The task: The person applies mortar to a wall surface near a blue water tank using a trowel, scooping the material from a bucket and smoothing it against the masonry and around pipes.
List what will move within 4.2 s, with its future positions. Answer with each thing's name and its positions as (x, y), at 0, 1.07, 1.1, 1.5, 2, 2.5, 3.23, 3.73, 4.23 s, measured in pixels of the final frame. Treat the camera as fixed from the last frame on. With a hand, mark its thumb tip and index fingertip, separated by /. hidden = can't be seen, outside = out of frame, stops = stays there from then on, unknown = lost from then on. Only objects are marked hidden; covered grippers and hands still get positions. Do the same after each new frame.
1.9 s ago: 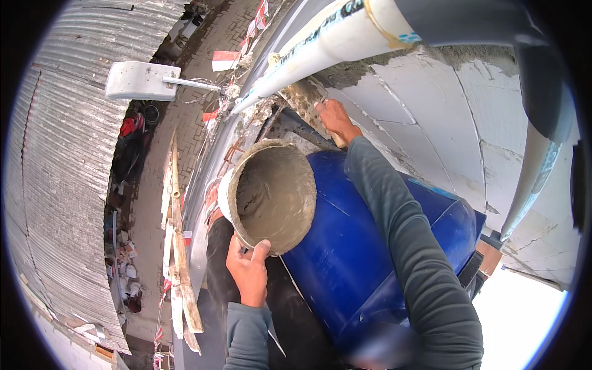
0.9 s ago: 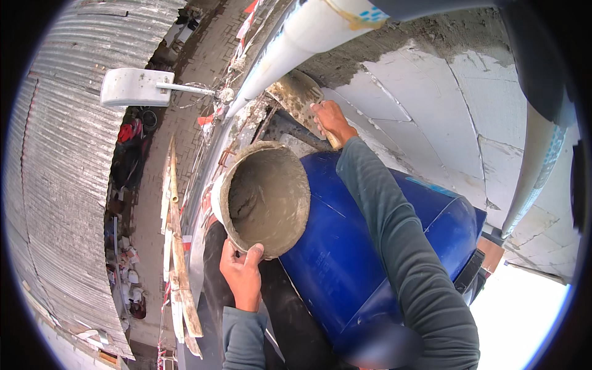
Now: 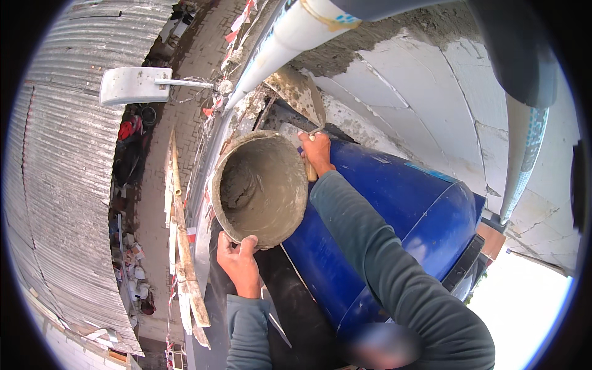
white mortar bucket: (260, 191) (234, 170) (235, 169) (232, 169) (204, 176) (196, 182) (195, 186) (203, 184) (228, 181)
wooden-handled trowel: (315, 128) (273, 176) (271, 176) (308, 137) (288, 134) (276, 145) (278, 141) (293, 116) (334, 130)
mortar-splattered board: (292, 91) (292, 91) (292, 91) (292, 91) (292, 91) (292, 91) (292, 91) (292, 91) (324, 94)
left hand: (251, 236)/(243, 229) (230, 217)/(220, 212) (230, 216)/(220, 211) (228, 219)/(216, 212) (210, 229)/(196, 222) (201, 231)/(193, 231) (203, 230)/(197, 234) (205, 229)/(199, 234) (237, 227)/(228, 224)
right hand: (298, 132)/(304, 139) (281, 200)/(286, 211) (281, 207)/(289, 217) (304, 136)/(298, 148) (288, 133)/(284, 146) (273, 150)/(270, 163) (279, 144)/(274, 154) (306, 116)/(302, 128) (331, 106)/(338, 106)

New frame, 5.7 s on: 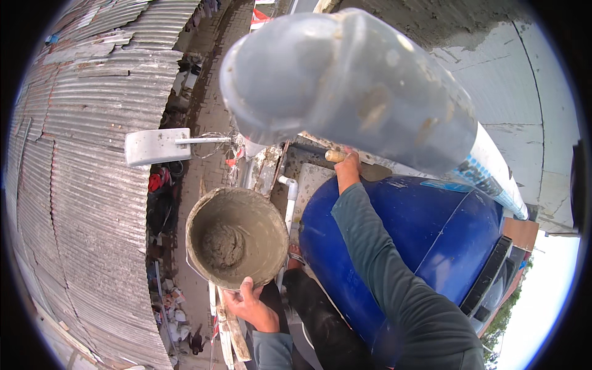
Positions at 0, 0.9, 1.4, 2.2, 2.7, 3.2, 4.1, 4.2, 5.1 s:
white mortar bucket: (237, 239) (239, 239) (236, 240) (237, 239) (239, 240) (240, 239) (243, 239) (241, 240) (244, 227)
wooden-handled trowel: (362, 166) (356, 168) (344, 172) (331, 174) (357, 166) (357, 167) (348, 177) (342, 183) (339, 190)
mortar-splattered board: (326, 143) (329, 137) (321, 139) (318, 140) (331, 140) (338, 143) (334, 146) (337, 152) (337, 152)
right hand: (348, 144)/(350, 149) (343, 145)/(340, 148) (334, 152)/(331, 155) (328, 151)/(320, 160) (342, 141)/(343, 149) (343, 145)/(348, 154) (338, 156)/(333, 161) (334, 164)/(330, 171) (327, 196)/(329, 206)

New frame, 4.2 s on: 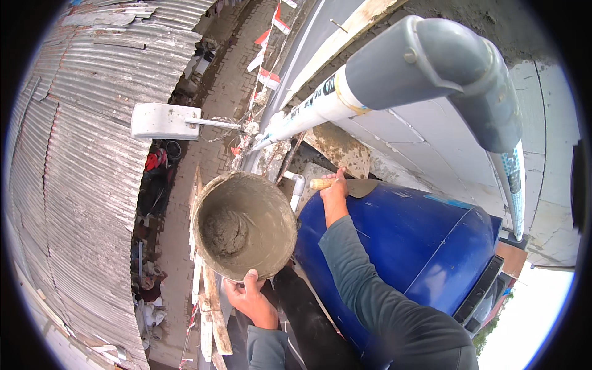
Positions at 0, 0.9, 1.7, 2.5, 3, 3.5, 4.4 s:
white mortar bucket: (245, 227) (251, 213) (376, 321) (401, 351) (403, 362) (404, 364) (302, 276)
wooden-handled trowel: (347, 187) (347, 191) (377, 313) (410, 336) (392, 322) outside (366, 296)
left hand: (251, 271)/(240, 266) (248, 263)/(237, 255) outside outside outside outside (287, 336)/(270, 320)
right hand: (342, 166)/(336, 173) (334, 196)/(335, 205) (372, 341)/(367, 333) (400, 358)/(400, 353) (388, 343)/(387, 334) outside (387, 317)/(394, 321)

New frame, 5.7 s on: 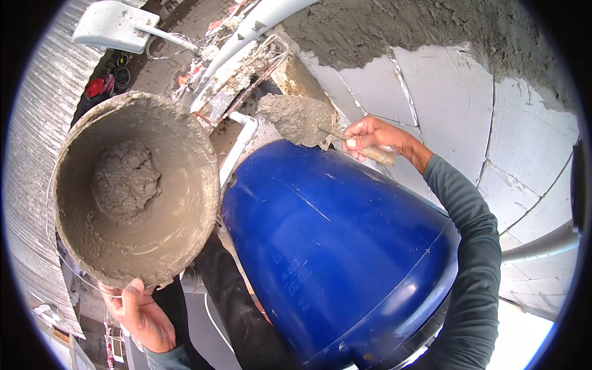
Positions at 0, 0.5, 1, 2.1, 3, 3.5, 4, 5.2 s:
wooden-handled trowel: (320, 128) (326, 132) (353, 86) (331, 96) (326, 96) (329, 89) (339, 85) (318, 99)
left hand: (131, 284)/(108, 260) (116, 280)/(97, 259) (126, 276)/(107, 255) (132, 277)/(112, 253) (137, 275)/(117, 249) (137, 273)/(117, 248) (141, 269)/(122, 243) (144, 264)/(125, 239)
right hand: (346, 145)/(348, 153) (344, 125)/(345, 138) (354, 113)/(357, 121) (324, 105)/(329, 102) (317, 112)/(326, 107) (319, 100)/(325, 102) (334, 102)/(338, 105) (309, 110)/(316, 115)

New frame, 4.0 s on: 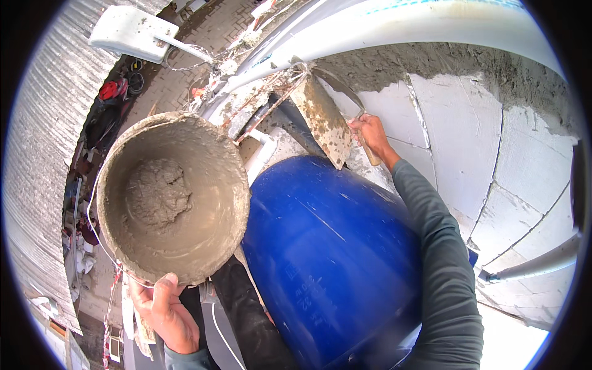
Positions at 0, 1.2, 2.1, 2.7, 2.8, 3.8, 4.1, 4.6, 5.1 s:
wooden-handled trowel: (355, 106) (335, 119) (339, 113) (355, 121) (354, 121) (371, 127) (333, 115) (348, 118) (357, 122)
right hand: (350, 123)/(354, 126) (326, 130)/(332, 134) (332, 121)/(339, 122) (346, 134)/(355, 132) (344, 135)/(354, 133) (364, 143)/(370, 146) (325, 124)/(334, 126) (340, 127)/(350, 127) (348, 135)/(357, 135)

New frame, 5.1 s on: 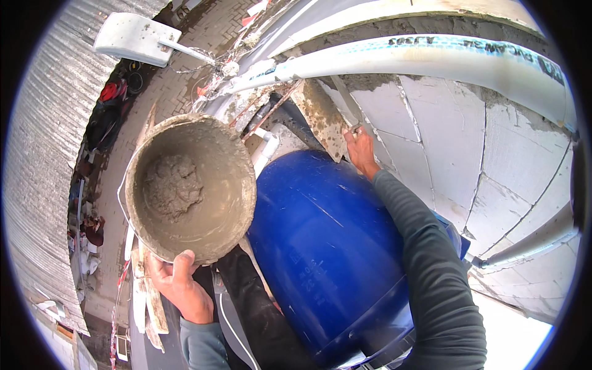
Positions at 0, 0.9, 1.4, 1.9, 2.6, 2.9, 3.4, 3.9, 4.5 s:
wooden-handled trowel: (353, 118) (394, 126) (383, 114) (366, 107) (370, 102) (363, 112) (351, 96) (343, 98) (349, 94)
right hand: (345, 131)/(354, 130) (387, 137)/(389, 144) (375, 122)/(379, 129) (360, 118)/(365, 126) (362, 117)/(368, 125) (357, 129)/(365, 134) (341, 106)/(348, 113) (333, 109)/(344, 117) (340, 105)/(345, 115)

